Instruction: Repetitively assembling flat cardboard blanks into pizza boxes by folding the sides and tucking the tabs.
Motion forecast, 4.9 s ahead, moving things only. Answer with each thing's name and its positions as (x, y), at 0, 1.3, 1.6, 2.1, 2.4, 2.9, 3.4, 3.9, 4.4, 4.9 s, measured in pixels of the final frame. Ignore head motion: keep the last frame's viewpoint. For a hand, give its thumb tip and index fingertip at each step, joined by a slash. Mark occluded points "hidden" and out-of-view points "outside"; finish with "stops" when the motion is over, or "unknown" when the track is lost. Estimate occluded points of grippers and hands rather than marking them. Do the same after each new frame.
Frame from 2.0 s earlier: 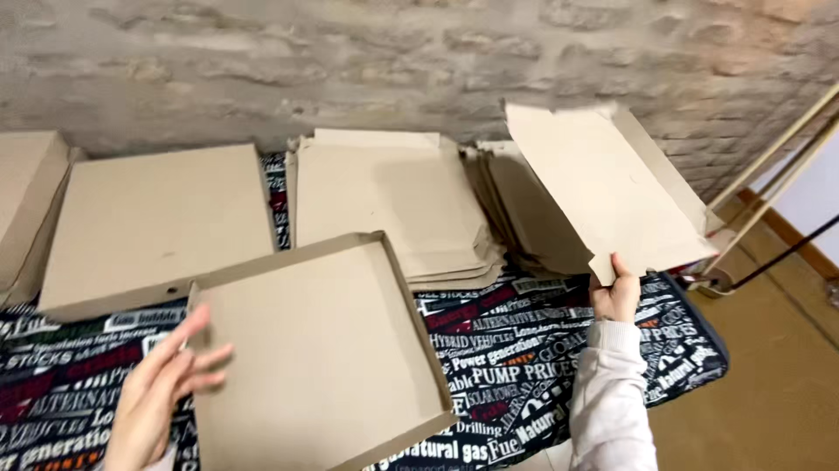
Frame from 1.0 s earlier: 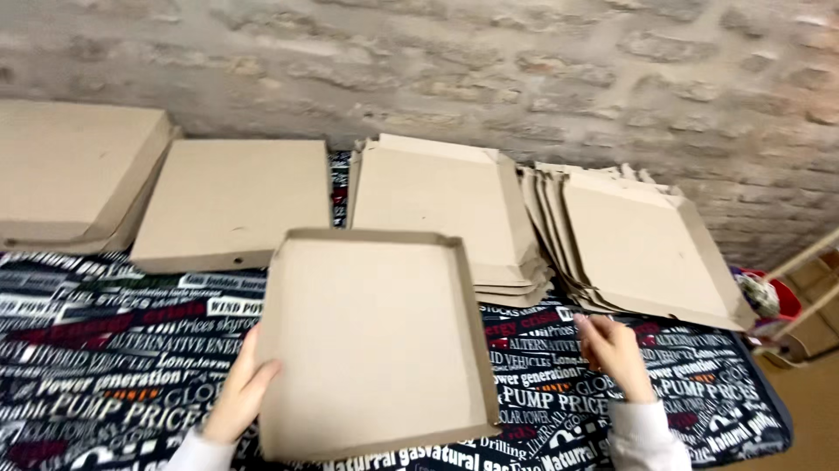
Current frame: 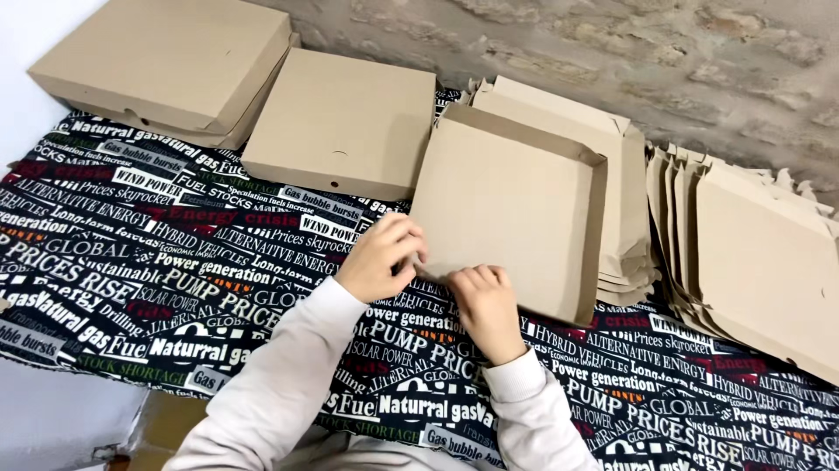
cardboard pizza box tray: (509, 216) (513, 205) (521, 221) (533, 239) (513, 206) (508, 209) (522, 200) (522, 208) (551, 235) (525, 260)
left hand: (412, 262)/(420, 262) (413, 232)/(415, 234) (405, 248)/(423, 229) (387, 225)/(383, 221) (393, 227)/(398, 230) (447, 277)/(450, 276) (440, 267)/(438, 264) (444, 269)/(444, 271) (428, 262)/(434, 234) (378, 241)/(402, 223)
right hand: (454, 291)/(448, 289) (491, 277)/(481, 272) (521, 272)/(499, 280) (582, 285)/(563, 302) (635, 276)/(639, 283) (458, 291)/(458, 258) (486, 274)/(476, 269) (473, 283)/(471, 283) (508, 286)/(500, 314) (538, 353)/(517, 361)

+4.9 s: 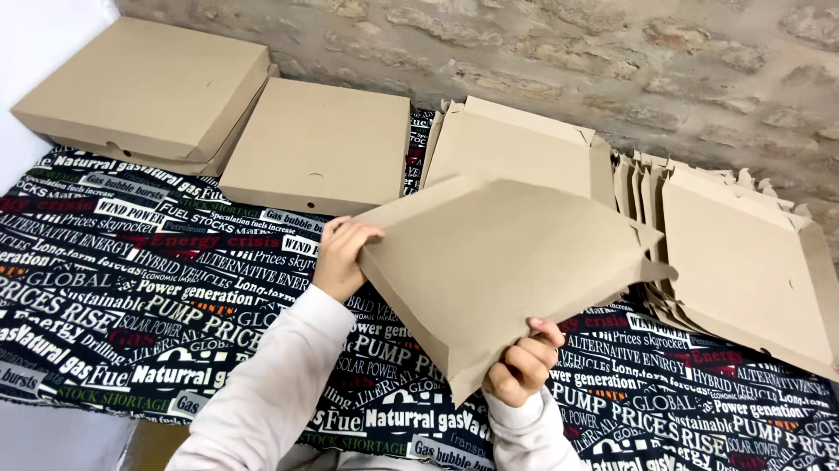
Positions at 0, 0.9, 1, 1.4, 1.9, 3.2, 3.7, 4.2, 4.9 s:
cardboard pizza box tray: (505, 268) (480, 218) (493, 226) (505, 222) (507, 223) (502, 222) (499, 218) (497, 220) (498, 228)
left hand: (362, 258)/(384, 239) (398, 264)/(403, 245) (408, 272)/(412, 254) (423, 279)/(418, 264) (424, 277)/(425, 277) (422, 274)/(422, 276) (412, 262)/(416, 264) (416, 267)/(419, 272) (384, 242)/(400, 257)
right hand: (517, 355)/(498, 364) (549, 270)/(535, 274) (458, 285)/(460, 271) (455, 284)/(449, 281) (452, 286)/(446, 285) (449, 286)/(452, 291) (454, 283)/(456, 284) (454, 282)/(455, 284) (469, 289)/(458, 291)

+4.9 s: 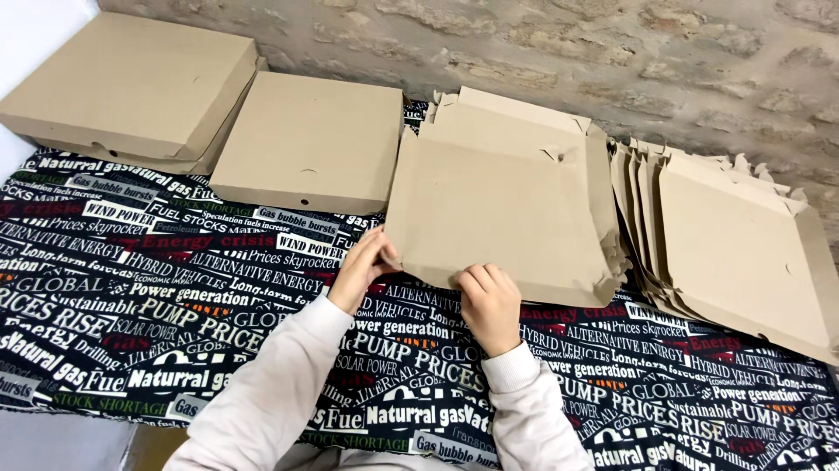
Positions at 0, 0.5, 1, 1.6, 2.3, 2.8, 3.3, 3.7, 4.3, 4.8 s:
cardboard pizza box tray: (493, 220) (489, 227) (521, 197) (510, 175) (502, 152) stops
cardboard pizza box lid: (131, 81) (131, 81) (131, 81) (131, 81) (131, 81) (122, 74) (129, 80) (354, 148) (459, 271) (445, 276)
left hand: (378, 238)/(395, 252) (406, 267)/(406, 241) (399, 252)/(408, 237) (388, 242)/(396, 230) (164, 148)/(163, 149) (150, 115)/(158, 142) (168, 151)/(170, 155) (271, 263)/(292, 241) (338, 325)/(355, 291) (347, 301)/(345, 253)
right hand: (465, 283)/(454, 285) (471, 281)/(458, 293) (514, 261)/(507, 257) (489, 232)/(483, 231) (497, 242)/(478, 237) (489, 248)/(476, 239) (485, 246)/(479, 235) (539, 236)/(540, 221) (558, 266)/(552, 258) (548, 262)/(560, 245)

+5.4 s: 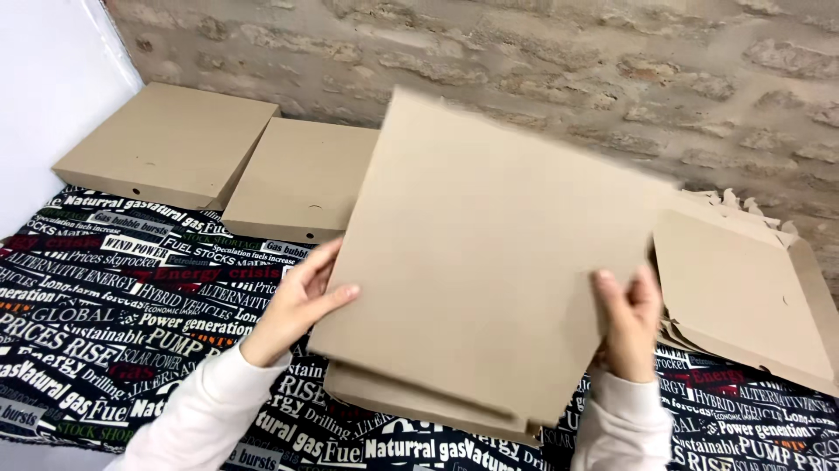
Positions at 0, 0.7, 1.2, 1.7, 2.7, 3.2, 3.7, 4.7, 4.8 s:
cardboard pizza box lid: (488, 259) (507, 242) (483, 245) (488, 244) (493, 240) (493, 241) (484, 231) (523, 256) (523, 255)
left hand: (355, 292)/(347, 244) (372, 260)/(399, 236) (393, 276)/(407, 271) (423, 308)/(419, 276) (418, 289)/(411, 282) (394, 280)/(403, 292) (378, 251)/(368, 262) (449, 337)/(470, 289) (456, 341)/(469, 290)
right hand: (599, 278)/(606, 264) (606, 263)/(633, 253) (501, 314)/(504, 295) (472, 303)/(466, 285) (487, 296)/(484, 279) (498, 293)/(494, 298) (565, 285)/(578, 282) (467, 322)/(449, 303) (470, 322)/(458, 303)

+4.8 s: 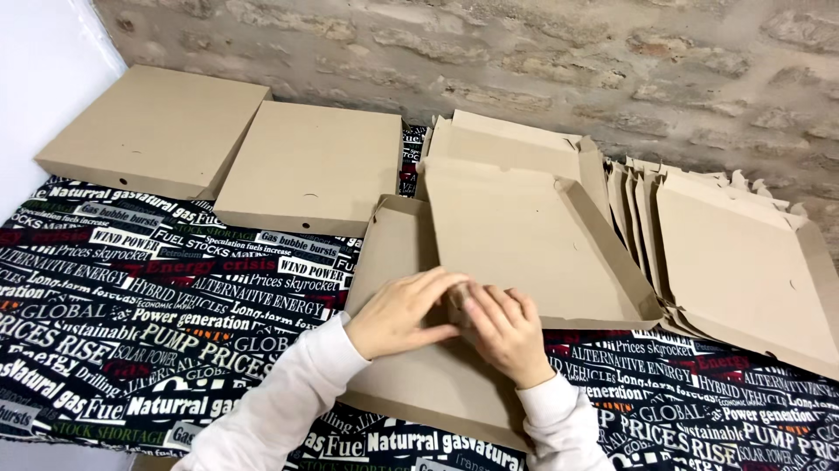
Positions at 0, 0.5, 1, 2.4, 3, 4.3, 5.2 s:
cardboard pizza box lid: (527, 246) (516, 234) (519, 230) (504, 229) (494, 227) (531, 246) (518, 236)
left hand: (456, 335)/(469, 281) (437, 295)/(442, 280) (432, 287)/(433, 286) (414, 270)/(408, 266) (404, 265)/(412, 264) (451, 341)/(461, 292) (439, 303)/(439, 296)
right hand: (471, 315)/(458, 296) (486, 294)/(498, 283) (482, 292)/(480, 280) (490, 289)/(478, 270) (504, 285)/(498, 266) (456, 316)/(450, 298) (463, 302)/(464, 300)

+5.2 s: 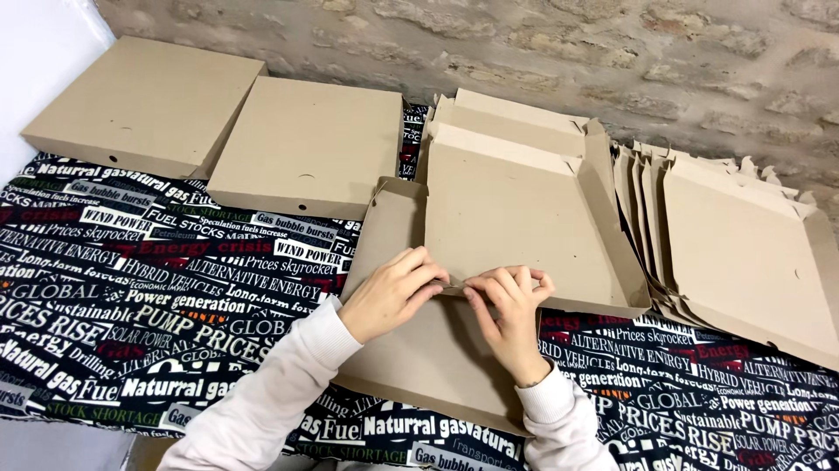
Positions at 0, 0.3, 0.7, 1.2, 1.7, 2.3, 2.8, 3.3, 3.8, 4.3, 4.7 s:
cardboard pizza box lid: (522, 220) (523, 219) (521, 219) (519, 222) (484, 198) (463, 188) (493, 206) stops
left hand: (439, 288)/(439, 281) (443, 289)/(442, 285) (444, 290)/(442, 292) (442, 287)/(438, 287) (370, 220)/(373, 215) (374, 219)/(332, 170) (442, 302)/(436, 287) (448, 298)/(440, 293) (452, 295)/(443, 294) (426, 262)/(430, 262) (408, 244)/(410, 251)
right hand: (464, 287)/(465, 286) (463, 287)/(464, 288) (462, 286)/(466, 291) (471, 283)/(472, 289) (514, 279)/(530, 272) (490, 295)/(490, 290) (472, 296)/(471, 285) (465, 290)/(462, 294) (466, 289)/(463, 293) (476, 286)/(483, 284) (575, 267)/(606, 283)

